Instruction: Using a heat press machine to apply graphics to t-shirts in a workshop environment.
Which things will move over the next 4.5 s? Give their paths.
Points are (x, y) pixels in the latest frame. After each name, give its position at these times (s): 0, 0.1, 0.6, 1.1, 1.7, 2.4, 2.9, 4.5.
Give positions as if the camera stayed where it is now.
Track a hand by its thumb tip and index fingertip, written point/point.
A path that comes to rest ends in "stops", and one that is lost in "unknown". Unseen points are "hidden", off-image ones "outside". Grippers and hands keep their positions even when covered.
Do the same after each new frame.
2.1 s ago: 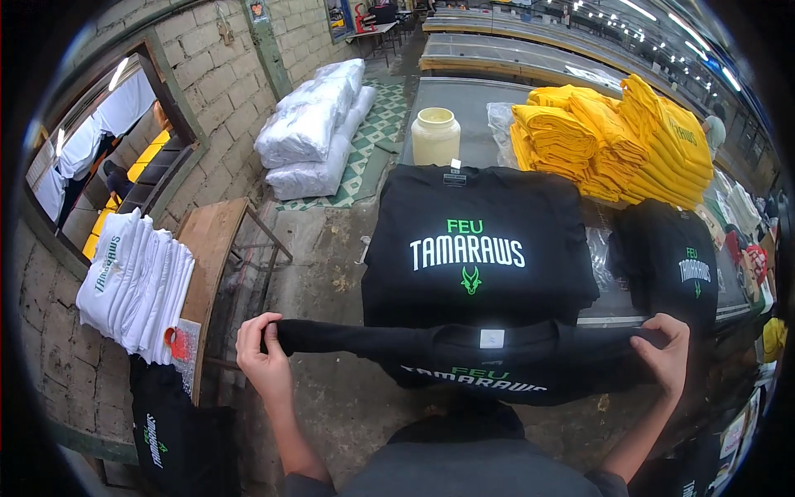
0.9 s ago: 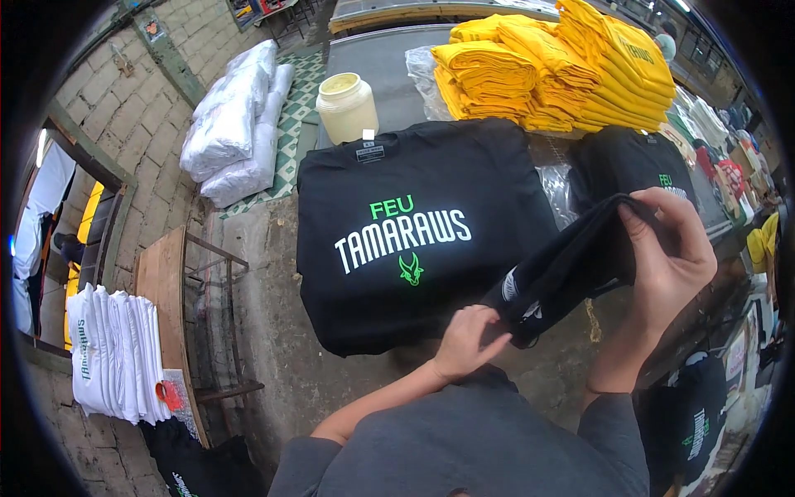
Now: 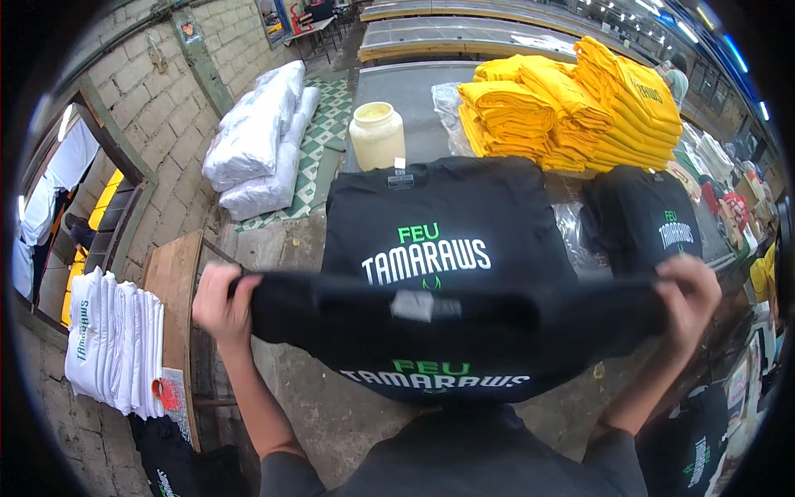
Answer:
black FEU Tamaraws t-shirt: (441, 348) (420, 301) (428, 275) (425, 266) (429, 262) (438, 261) (643, 344) (452, 272)
black FEU Tamaraws t-shirt: (435, 230) (435, 230) (435, 230) (435, 230) (426, 149) hidden hidden hidden
left hand: (255, 271)/(238, 273) (275, 217)/(258, 219) (342, 209)/(333, 210) (336, 214)/(330, 209) (322, 217)/(318, 215) (285, 256)/(279, 259) (186, 356)/(166, 339) (361, 339)/(351, 338)
right hand: (658, 285)/(665, 272) (601, 204)/(608, 195) (492, 203)/(496, 184) (490, 184)/(487, 176) (490, 187)/(485, 181) (571, 200)/(575, 197) (712, 331)/(715, 308) (561, 299)/(578, 298)

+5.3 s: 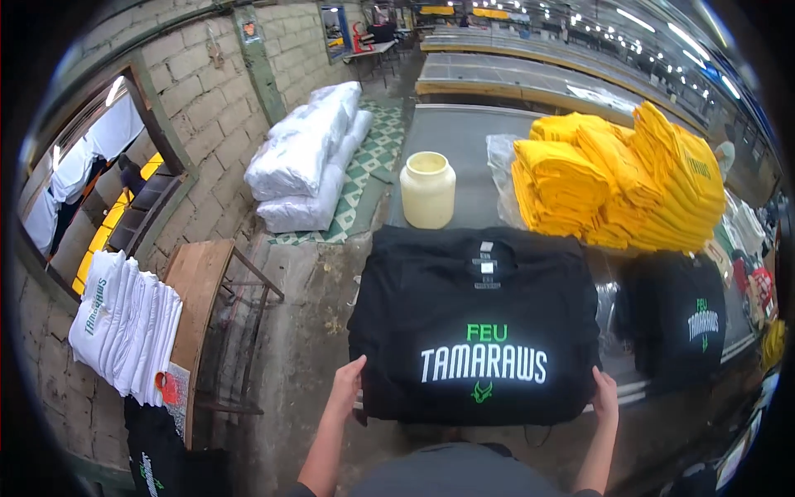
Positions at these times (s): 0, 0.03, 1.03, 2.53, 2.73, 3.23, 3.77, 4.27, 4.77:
black FEU Tamaraws t-shirt: (481, 342) (483, 341) (524, 400) stops
black FEU Tamaraws t-shirt: (161, 460) (161, 460) (161, 460) (149, 477) (159, 472) (128, 467) outside outside hidden
left hand: (365, 360)/(374, 366) (362, 353)/(372, 359) (328, 462)/(325, 458) outside outside outside outside outside unknown
right hand: (598, 370)/(593, 373) (597, 368)/(592, 373) (377, 298)/(374, 277) (140, 436)/(137, 433) (140, 427)/(137, 422) (145, 475)/(145, 475) (160, 491)/(162, 495) outside unknown

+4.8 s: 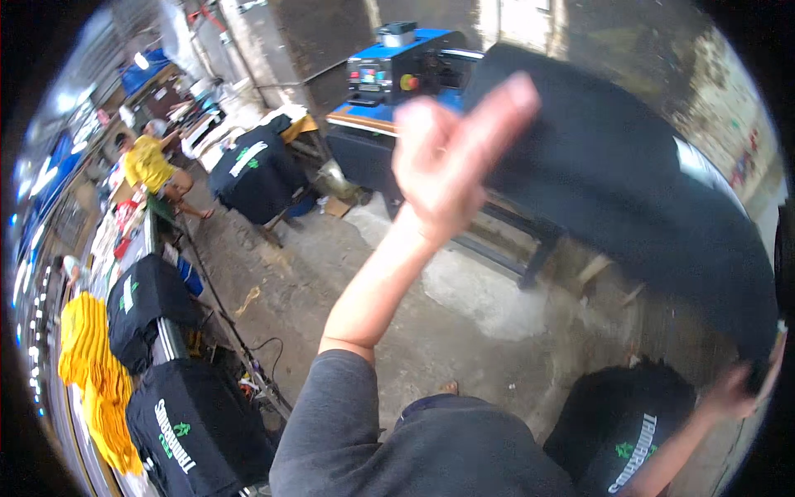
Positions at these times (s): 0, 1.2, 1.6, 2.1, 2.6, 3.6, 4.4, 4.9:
black FEU Tamaraws t-shirt: (621, 193) (544, 181) (562, 148) (548, 179) (545, 183) (512, 216) stops
left hand: (488, 152)/(520, 110) (415, 149)/(418, 143) (496, 96)/(494, 89) (484, 194)/(478, 191) (478, 187)/(474, 180) (514, 182)/(510, 168) (368, 333)/(366, 337) (388, 375)/(388, 378)

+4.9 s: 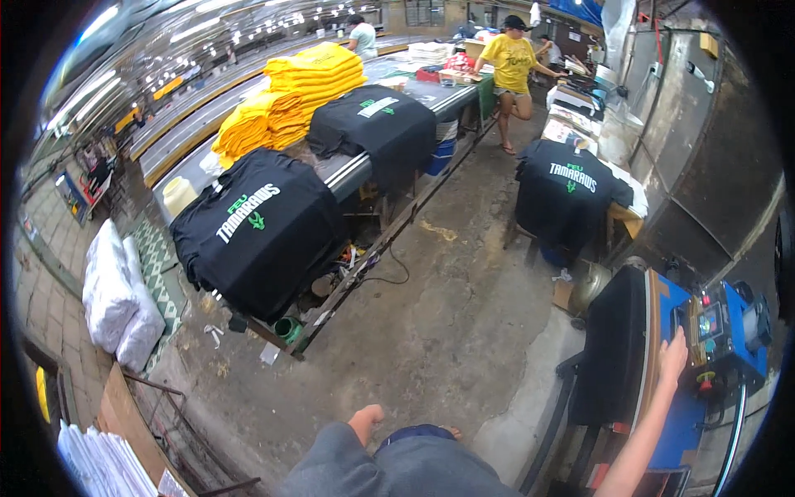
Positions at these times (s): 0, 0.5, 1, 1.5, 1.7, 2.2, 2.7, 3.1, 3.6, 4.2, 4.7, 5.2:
black FEU Tamaraws t-shirt: (611, 348) (611, 348) (611, 348) (611, 348) (611, 348) (611, 348) (611, 348) (611, 348) (638, 361) (627, 369) (648, 347) (549, 293)
blue sliding heat press head: (702, 342) (689, 422) outside outside outside outside outside outside outside hidden hidden hidden
left hand: (383, 417)/(381, 415) (429, 402)/(426, 398) (455, 463)/(465, 454) (445, 475)/(456, 468) (434, 481)/(436, 476) (406, 440)/(407, 436) (463, 409)/(460, 406) (423, 377)/(422, 377) (449, 362)/(443, 362) (518, 336)/(517, 336) (552, 314)/(559, 308) (519, 275)/(527, 263)
right hand: (669, 344)/(683, 327) (660, 412)/(671, 406) outside outside outside unknown

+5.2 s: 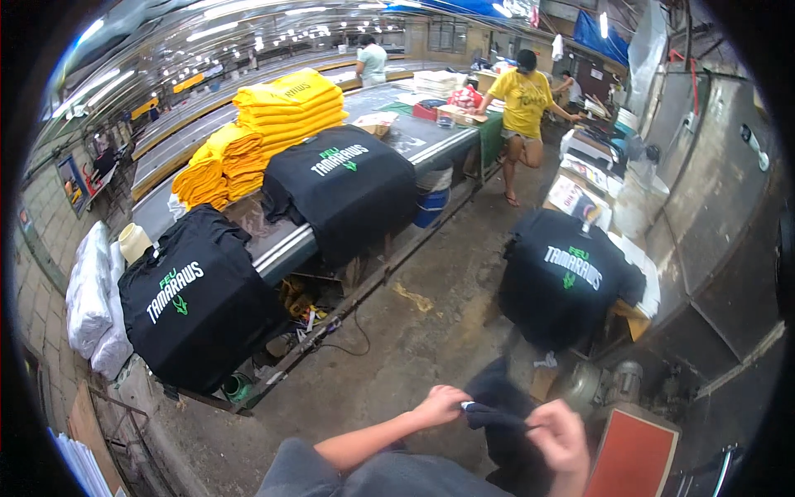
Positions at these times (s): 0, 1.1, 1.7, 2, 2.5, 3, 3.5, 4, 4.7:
black FEU Tamaraws t-shirt: (503, 422) (447, 262) (395, 202) (370, 174) (353, 157) (340, 187) (343, 208) (346, 185) (346, 185)
left hand: (459, 416)/(474, 402) (366, 292)/(361, 251) (307, 208)/(303, 187) (275, 186)/(274, 177) (273, 165)/(270, 170) (260, 165)/(258, 170) (264, 192)/(259, 198) (305, 172)/(297, 164) (295, 175)/(288, 168)
right hand: (525, 436)/(527, 425) (506, 170)/(508, 166) (473, 123)/(473, 120) (450, 101)/(449, 97) (432, 90)/(432, 86) (356, 114)/(355, 112) (365, 146)/(370, 146) (408, 157)/(412, 155) (435, 305)/(434, 305)

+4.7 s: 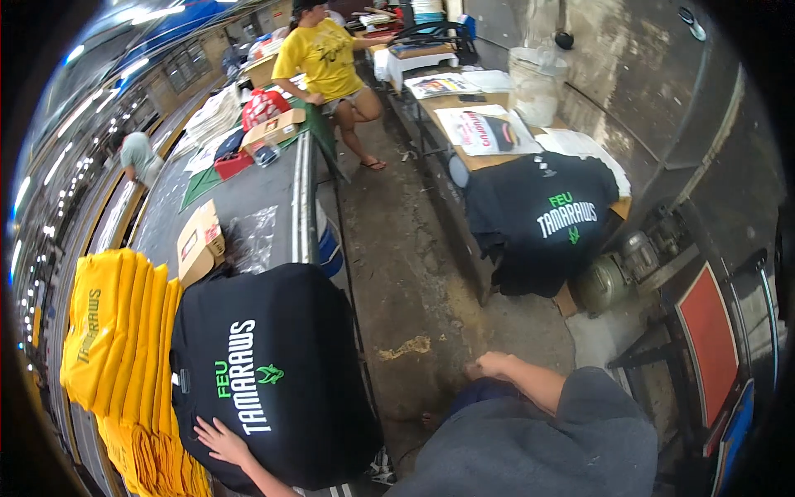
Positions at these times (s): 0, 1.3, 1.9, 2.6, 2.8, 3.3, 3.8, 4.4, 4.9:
black FEU Tamaraws t-shirt: (553, 217) (556, 209) (558, 205) (626, 301) (646, 317) (685, 368) (724, 353) (704, 337) (702, 339)
left hand: (215, 421)/(198, 420) (503, 185)/(494, 176) (514, 182)/(511, 177) (601, 264)/(600, 261) (652, 251)/(659, 253) (666, 262)/(671, 266) (714, 218)/(716, 213) (680, 297)/(680, 291) (671, 297)/(668, 291)
right hand: (486, 372)/(480, 369) (596, 395)/(598, 389) (615, 311)/(615, 305) (658, 329)/(661, 320) (666, 393)/(670, 387) (696, 470)/(706, 460) unknown

